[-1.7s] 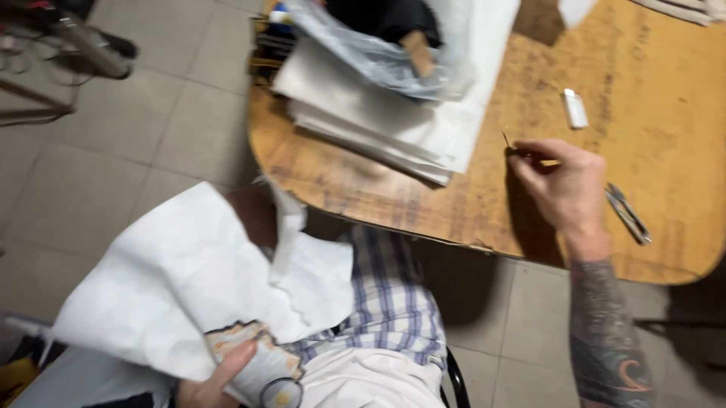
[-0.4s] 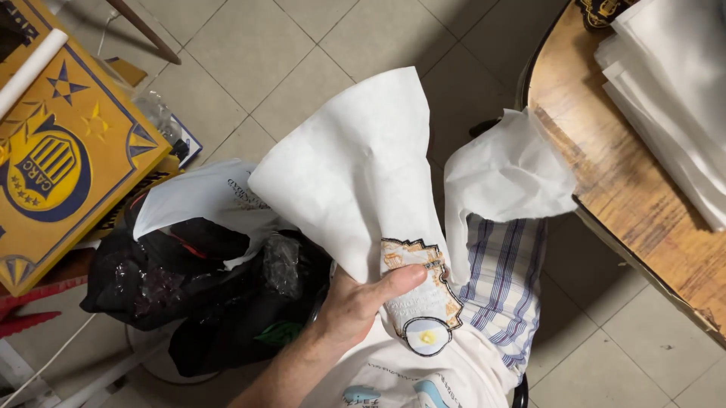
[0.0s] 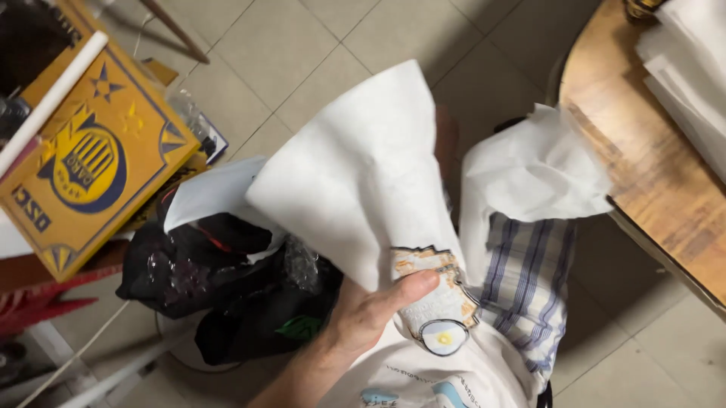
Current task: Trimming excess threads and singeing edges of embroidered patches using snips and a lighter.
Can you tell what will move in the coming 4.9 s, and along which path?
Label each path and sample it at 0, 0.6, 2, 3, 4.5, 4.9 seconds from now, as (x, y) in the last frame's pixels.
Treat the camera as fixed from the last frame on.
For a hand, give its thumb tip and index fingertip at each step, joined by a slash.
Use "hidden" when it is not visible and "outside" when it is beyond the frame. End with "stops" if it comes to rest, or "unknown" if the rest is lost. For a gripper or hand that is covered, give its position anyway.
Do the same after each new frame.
embroidered patch with white backing sheet: (417, 256) (409, 255) (432, 245) (456, 274) (447, 272) (443, 265)
metal thread snips: hidden (469, 286) (483, 267) hidden (495, 307) (492, 301)
left hand: (433, 276)/(421, 216) (424, 271)/(405, 227) (438, 257)/(424, 219) (482, 301)/(461, 234) (472, 290)/(462, 251) (466, 289)/(456, 236)
right hand: (666, 332)/(676, 307) (486, 296)/(443, 292) (493, 277)/(466, 296) (536, 330)/(506, 290) (511, 314)/(477, 293) (510, 305)/(515, 347)

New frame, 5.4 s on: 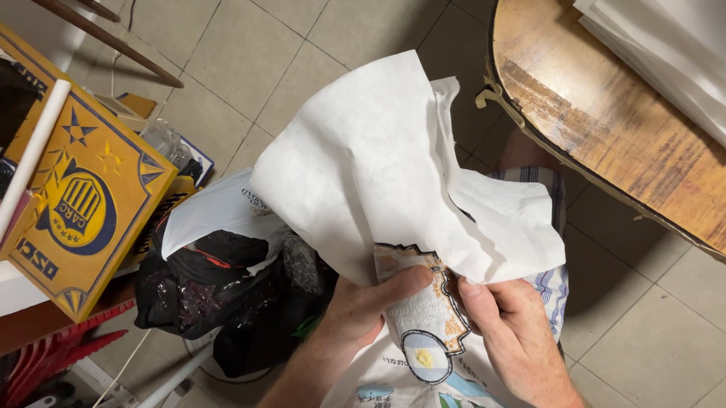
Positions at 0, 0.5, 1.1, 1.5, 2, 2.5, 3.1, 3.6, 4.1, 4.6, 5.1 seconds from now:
embroidered patch with white backing sheet: (406, 256) (409, 257) (402, 255) (410, 273) (415, 276) (419, 279) (418, 280) (411, 273) (412, 272) (418, 271) (420, 270)
metal thread snips: hidden hidden (490, 314) (502, 333) (517, 347) (534, 341) (536, 350) (512, 316) (477, 296) (474, 289) (471, 286)
left hand: (424, 277)/(414, 224) (424, 277)/(418, 221) (418, 277)/(409, 220) (434, 301)/(431, 238) (443, 310)/(441, 255) (443, 313)/(442, 268) (450, 310)/(443, 263) (447, 291)/(422, 257) (439, 292)/(423, 283) (437, 292)/(431, 273) (445, 290)/(441, 280)
right hand: (465, 281)/(488, 325) (464, 280)/(488, 326) (464, 327)/(477, 331) (475, 323)/(457, 274) (483, 325)/(471, 291) (475, 307)/(481, 292) (483, 319)/(479, 291) (523, 328)/(472, 322) (491, 297)/(453, 308) (488, 293)/(457, 307) (479, 289)/(465, 317)

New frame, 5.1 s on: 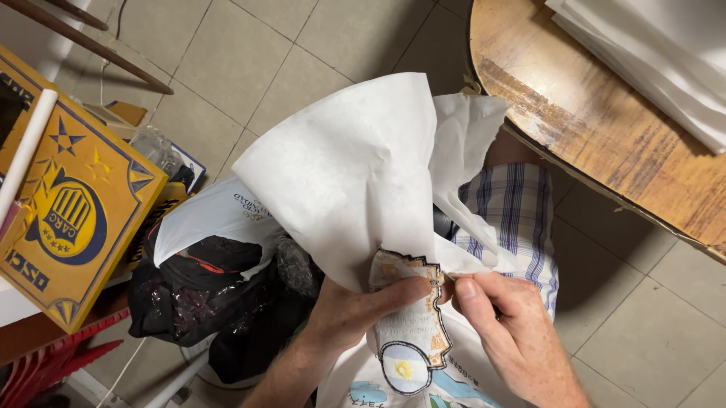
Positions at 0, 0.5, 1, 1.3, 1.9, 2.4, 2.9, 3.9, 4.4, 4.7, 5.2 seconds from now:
embroidered patch with white backing sheet: (404, 265) (407, 264) (405, 260) (408, 260) (403, 257) (401, 257) (406, 258) (405, 264) (415, 270) stops
metal thread snips: (456, 281) (457, 281) (456, 276) (456, 274) (456, 268) (453, 267) hidden hidden (510, 326) (513, 312) (505, 320)
left hand: (427, 285)/(425, 275) (425, 281)/(416, 259) (426, 277)/(413, 236) (426, 275)/(411, 232) (423, 273)/(413, 245) (421, 274)/(412, 248) (428, 274)/(416, 248) (424, 288)/(418, 238) (448, 289)/(425, 270) (447, 300)/(439, 268) (448, 301)/(434, 264)
right hand: (463, 283)/(452, 312) (466, 283)/(480, 325) (468, 285)/(450, 291) (458, 275)/(470, 324) (467, 271)/(483, 312) (463, 268)/(463, 306) (464, 270)/(482, 311) (466, 314)/(478, 271) (481, 288)/(468, 272) (499, 285)/(475, 281) (485, 279)/(477, 279)

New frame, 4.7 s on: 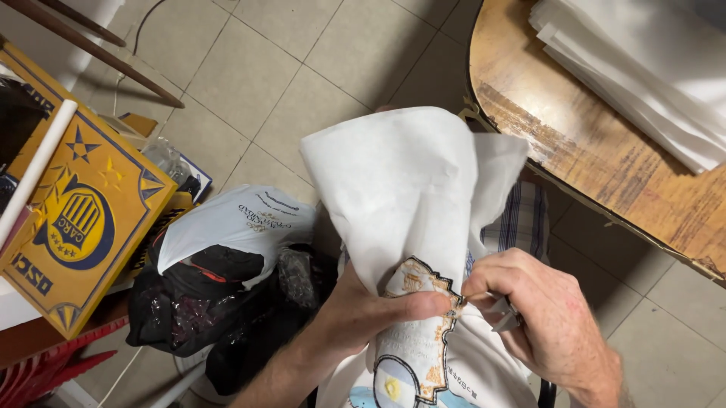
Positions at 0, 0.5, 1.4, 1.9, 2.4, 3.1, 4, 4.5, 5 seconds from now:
embroidered patch with white backing sheet: (420, 277) (419, 276) (429, 275) (419, 283) (415, 271) (418, 258) (443, 278) (433, 275) (432, 291)
metal thread snips: (506, 316) (499, 323) (473, 298) (518, 282) (538, 285) (541, 269) hidden hidden (548, 294)
left hand: (445, 303)/(437, 274) (445, 305)/(433, 271) (420, 357)/(416, 271) (432, 258)/(447, 250) (434, 240)/(451, 237) (429, 224)/(439, 223) (450, 251)/(423, 254) (470, 246)/(468, 241) (469, 273)/(463, 267)
right hand: (493, 291)/(471, 287) (480, 285)/(472, 285) (461, 276)/(462, 261) (461, 313)/(462, 303) (472, 290)/(476, 281) (478, 273)/(480, 260) (469, 279)/(469, 268) (487, 283)/(486, 260) (474, 300)/(482, 285)

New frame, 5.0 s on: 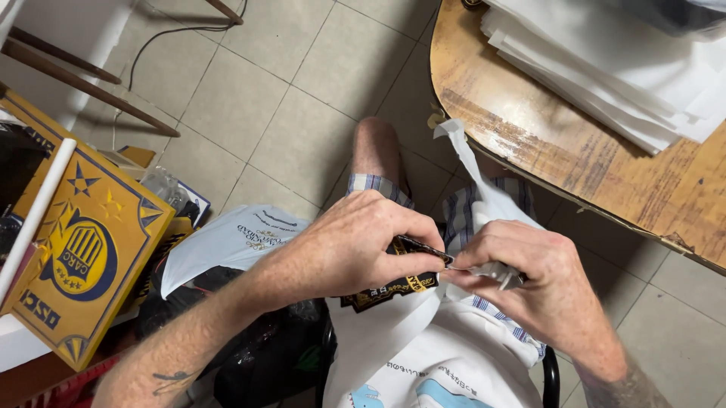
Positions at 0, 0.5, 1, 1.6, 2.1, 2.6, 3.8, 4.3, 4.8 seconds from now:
embroidered patch with white backing sheet: (406, 283) (396, 281) (407, 261) (394, 269) (398, 267) (397, 269) (406, 263) (401, 268) (386, 242)
metal thread snips: (510, 275) (512, 293) (520, 330) (486, 254) (504, 257) (509, 258) hidden (509, 312) (498, 323)
left hand: (439, 263)/(435, 259) (424, 252)/(423, 245) (411, 260)/(414, 253) (426, 254)/(398, 253) (429, 242)/(384, 256) (430, 250)/(403, 260) (431, 247)/(410, 252) (413, 350)/(402, 345) (426, 267)/(415, 217)
right hand: (444, 287)/(452, 274) (448, 293)/(446, 276) (456, 279)/(464, 234) (427, 265)/(429, 255) (439, 269)/(443, 253) (441, 266)/(449, 260) (442, 271)/(450, 259) (469, 256)/(455, 253) (451, 271)/(440, 261)

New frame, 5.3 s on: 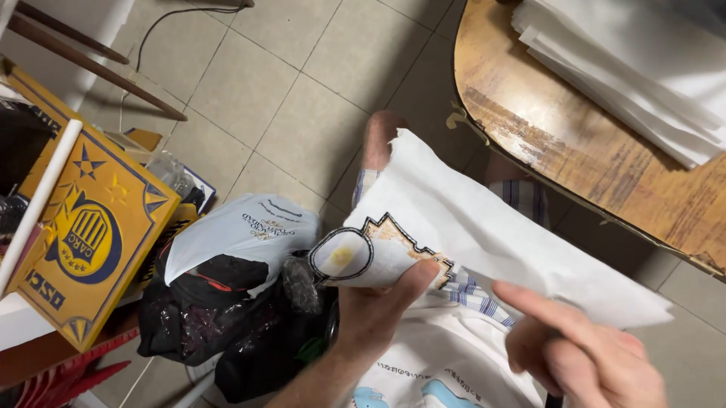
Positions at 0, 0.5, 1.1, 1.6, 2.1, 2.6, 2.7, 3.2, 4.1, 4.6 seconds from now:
embroidered patch with white backing sheet: (399, 247) (405, 245) (411, 247) (413, 244) (412, 243) (408, 237) (408, 236) (369, 232) (381, 233) (389, 234)
metal thread snips: (496, 318) (475, 294) (483, 303) (477, 292) (474, 288) (477, 285) (477, 287) (448, 221) (445, 268) (446, 265)
left hand: (430, 264)/(413, 234) (433, 263)/(420, 258) (448, 263)/(445, 289) (447, 257)/(438, 271) (439, 254)/(426, 252) (440, 254)/(436, 261) (441, 254)/(443, 262) (400, 239)/(380, 196) (416, 246)/(403, 264) (423, 248)/(402, 253)
right hand: (544, 326)/(491, 291) (483, 296)/(451, 312) (488, 275)/(456, 313) (477, 269)/(460, 309) (471, 266)/(460, 304) (476, 269)/(459, 308) (476, 267)/(456, 307) (457, 236)/(429, 240) (461, 261)/(434, 300) (457, 258)/(457, 305)

